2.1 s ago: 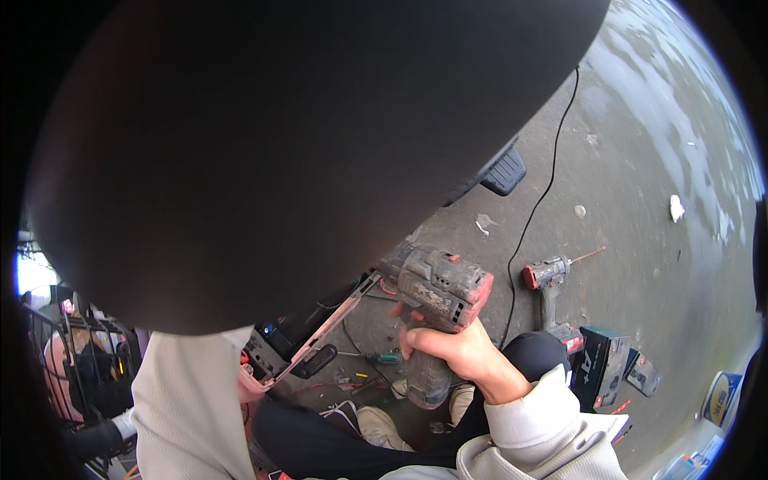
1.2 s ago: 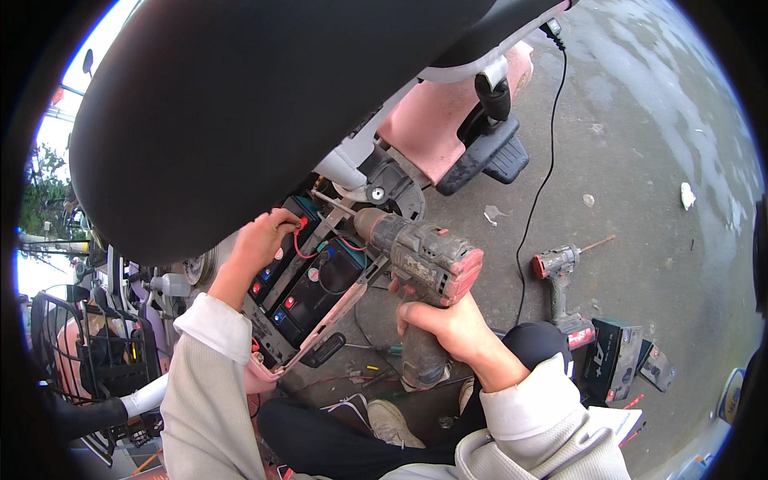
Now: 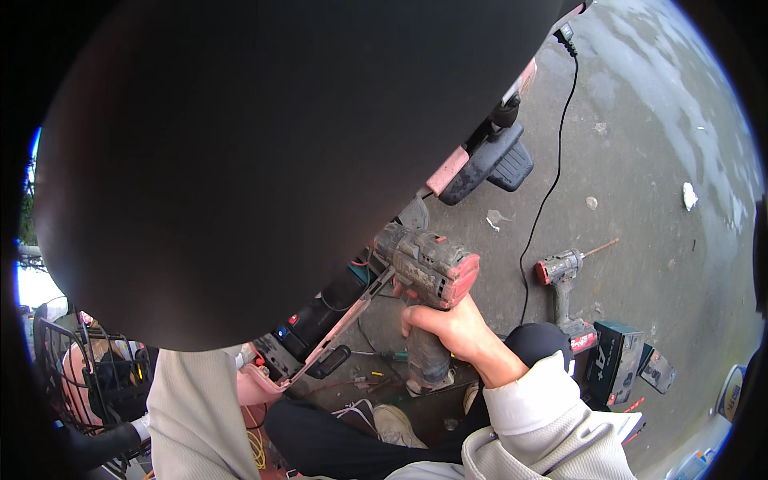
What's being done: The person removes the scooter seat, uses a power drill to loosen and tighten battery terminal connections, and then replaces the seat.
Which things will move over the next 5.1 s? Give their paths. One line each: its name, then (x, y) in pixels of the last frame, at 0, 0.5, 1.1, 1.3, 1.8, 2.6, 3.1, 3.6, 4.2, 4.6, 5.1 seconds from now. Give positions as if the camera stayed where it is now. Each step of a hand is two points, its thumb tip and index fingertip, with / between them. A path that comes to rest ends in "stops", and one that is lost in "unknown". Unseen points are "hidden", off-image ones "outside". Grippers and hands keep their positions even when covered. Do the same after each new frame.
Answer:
grey and red cordless drill with long bit: (432, 276) (447, 278) (426, 277) (423, 276) (430, 274) (426, 390) (426, 405) (647, 441) (619, 467) outside outside
white paper booklet: hidden hidden hidden hidden hidden hidden hidden (546, 451) (590, 452) (617, 473) (624, 476)
left hand: (298, 244)/(296, 200) (308, 242)/(303, 209) (302, 243)/(291, 243) (298, 245)/(291, 246) (310, 253)/(299, 234) (342, 401)/(338, 400) (343, 394)/(334, 395) (339, 401)/(333, 399) (330, 397)/(330, 393) (398, 389)/(405, 381) (507, 435)/(504, 433)
right hand: (409, 317)/(402, 287) (419, 320)/(411, 289) (410, 325)/(401, 293) (407, 321)/(398, 292) (407, 313)/(400, 287) (420, 439)/(421, 393) (424, 458)/(417, 412) (572, 469)/(606, 422) outside/(616, 467) outside outside

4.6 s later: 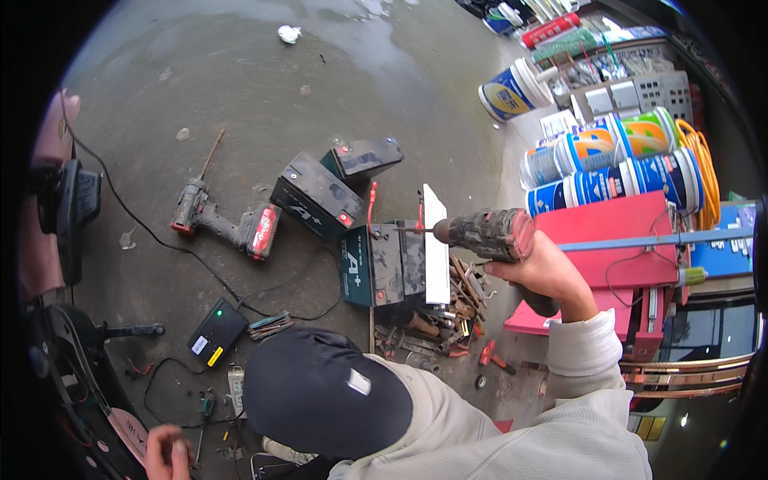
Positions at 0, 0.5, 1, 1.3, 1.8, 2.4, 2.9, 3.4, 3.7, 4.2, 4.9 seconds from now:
grey and red cordless drill with long bit: (492, 238) (479, 254) (464, 245) (469, 209) (463, 221) (462, 219) (466, 228) (502, 281) (522, 249) (508, 242) (502, 220)
short red jumper wire: (371, 204) (371, 204) (371, 204) (371, 204) (356, 207) (365, 209) (367, 204) (340, 259) (317, 267) (300, 270) (411, 198)
left hand: (186, 444)/(182, 432) (293, 361)/(293, 361) (304, 315)/(301, 311) (366, 258)/(350, 251) (365, 229)/(360, 223) (366, 231)/(363, 231) (366, 228)/(363, 232) (330, 292)/(331, 293) (305, 301)/(304, 297) (302, 293)/(300, 299) (411, 228)/(404, 221)
right hand: (487, 269)/(489, 247) (471, 279)/(473, 266) (477, 266)/(476, 252) (466, 241)/(464, 234) (467, 250)/(468, 250) (470, 252)/(472, 251) (471, 263)/(473, 260) (504, 312)/(495, 299) (513, 274)/(515, 271) (498, 264)/(500, 262) (497, 243)/(499, 239)

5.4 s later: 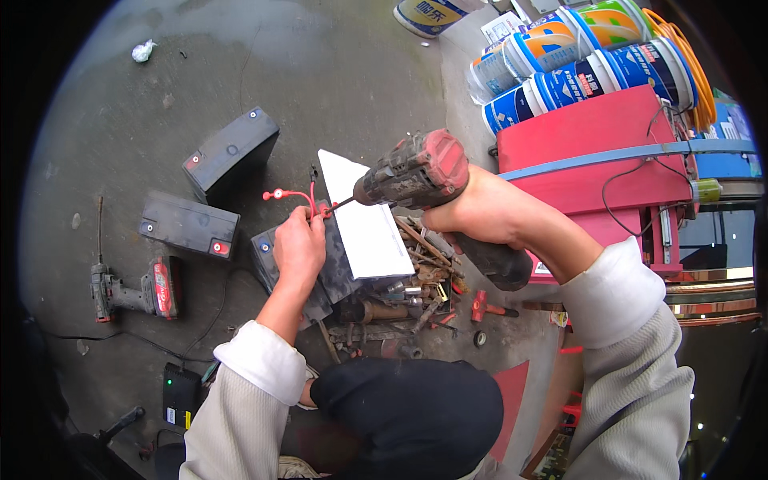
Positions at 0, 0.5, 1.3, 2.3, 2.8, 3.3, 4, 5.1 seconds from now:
grey and red cordless drill with long bit: (420, 178) (422, 171) (437, 223) (98, 440) hidden hidden hidden (155, 467)
short red jumper wire: (295, 196) (297, 192) (232, 200) outside outside outside hidden hidden
short red jumper wire: (313, 192) (317, 192) (251, 202) outside outside (203, 459) stops
left hand: (320, 215)/(313, 214) (322, 215)/(315, 213) (260, 252)/(257, 243) outside outside outside unknown
right hand: (434, 221)/(426, 214) (435, 215)/(435, 204) (439, 304)/(425, 255) (116, 457)/(112, 434) outside/(103, 463) outside outside (183, 478)/(166, 472)

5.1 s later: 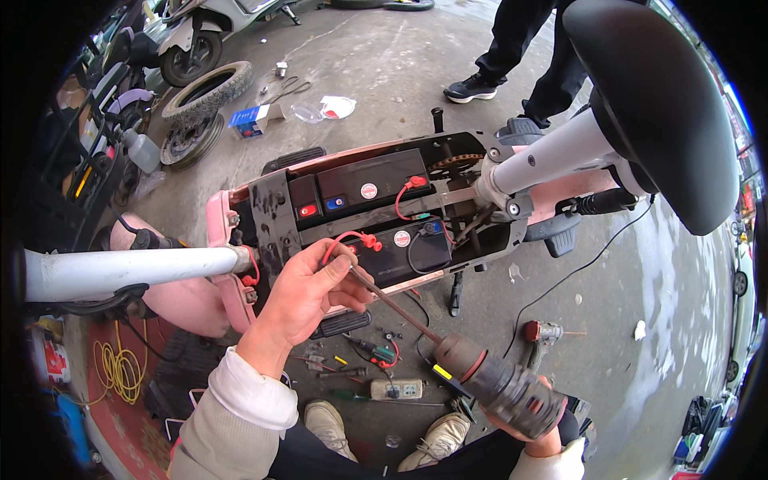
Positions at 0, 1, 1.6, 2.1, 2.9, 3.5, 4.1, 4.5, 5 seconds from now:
grey and red cordless drill with long bit: (506, 390) (532, 356) (515, 354) (464, 300) (352, 154) (237, 143) (249, 143) (336, 151) (356, 194)
short red jumper wire: (346, 238) (296, 217) (329, 232) (303, 228) (302, 222) (301, 228) (299, 226) (295, 220) (297, 237)
small silver terminal screw: (353, 271) (369, 224) (349, 230) (309, 223) hidden hidden hidden hidden hidden
left hand: (339, 251)/(349, 257) (291, 229)/(306, 234) (322, 248)/(334, 229) (311, 245)/(318, 232) (317, 242)/(316, 229) (316, 235)/(318, 229) (319, 234)/(320, 228) (324, 230)/(321, 226) (353, 369)/(359, 371)
right hand: (484, 407)/(487, 387) (494, 390)/(495, 353) (475, 386)/(476, 352) (443, 351)/(447, 297) (371, 214)/(373, 192) (295, 171)/(320, 154) (305, 165)/(331, 150) (418, 129)/(382, 124) (409, 233)/(413, 209)

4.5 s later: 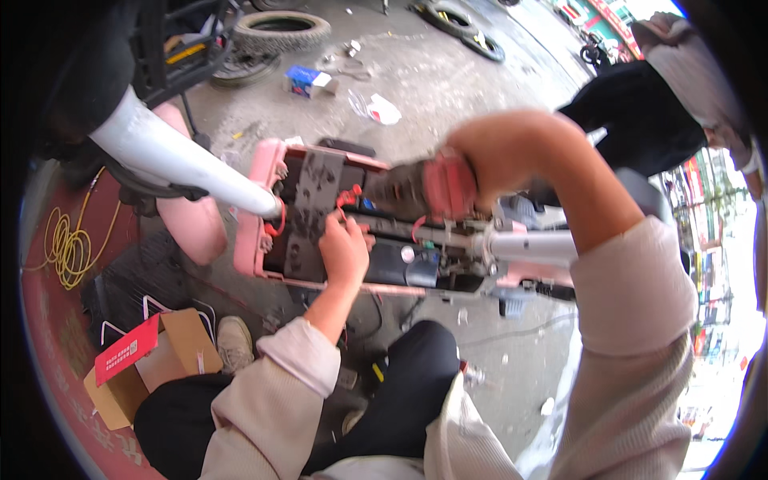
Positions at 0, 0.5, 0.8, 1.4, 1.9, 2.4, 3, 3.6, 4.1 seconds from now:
grey and red cordless drill with long bit: (430, 187) (428, 222) (495, 332) (441, 352) (432, 353) (436, 356) (405, 362) (407, 358) (402, 355)
small silver terminal screw: hidden hidden hidden hidden hidden hidden (278, 255) (296, 260) hidden
left hand: (352, 221)/(349, 216) (328, 342)/(329, 346) (261, 319)/(259, 316) (221, 302)/(216, 299) (231, 323)/(227, 317) (246, 323)/(245, 313) (270, 256)/(288, 244) (285, 259)/(294, 244) (237, 289)/(237, 278)
right hand: (490, 209)/(466, 188) (449, 264)/(455, 250) (465, 361)/(462, 331) (436, 381)/(411, 366) (425, 382)/(401, 369) (429, 382)/(404, 370) (403, 391)/(376, 382) (403, 387)/(375, 379) (399, 384)/(373, 376)

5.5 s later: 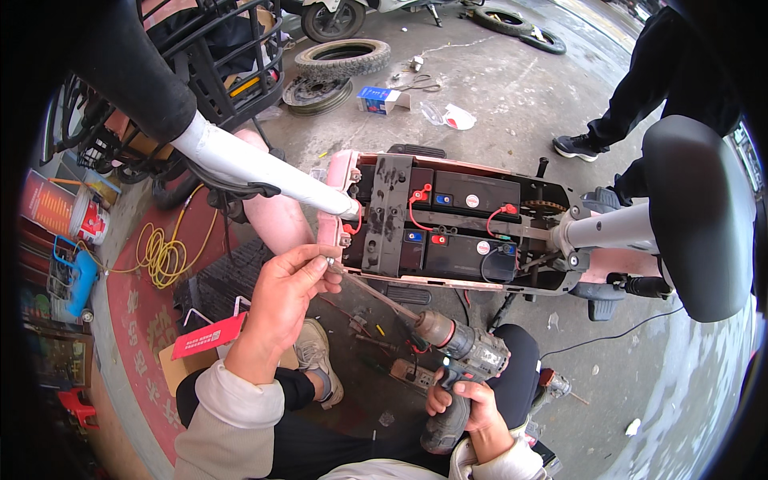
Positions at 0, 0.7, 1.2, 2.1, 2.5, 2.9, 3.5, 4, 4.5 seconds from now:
grey and red cordless drill with long bit: (466, 354) (465, 371) (498, 373) (547, 372) (544, 323) (526, 314) (509, 325) (512, 307) (460, 126)
short red jumper wire: (412, 212) (412, 212) (412, 212) (421, 213) (439, 202) (441, 205) (439, 203) (430, 199) (426, 198)
small silver terminal screw: (331, 262) (319, 280) (412, 264) (497, 220) (460, 187) (447, 203) (448, 205) (446, 198) hidden
left hand: (322, 259)/(336, 251) (314, 277)/(325, 277) (350, 300)/(359, 288) (429, 236)/(432, 219) (445, 209)/(439, 204) (444, 211)/(436, 205) (445, 216)/(437, 212) (443, 216)/(440, 211) (438, 216)/(440, 210)
right hand: (461, 386)/(436, 375) (445, 403)/(428, 385) (504, 407)/(476, 402) (524, 411)/(508, 383) (514, 354)/(505, 331) (498, 335)/(494, 319) (471, 347)/(485, 326) (478, 329)/(499, 305) (490, 177)/(519, 183)

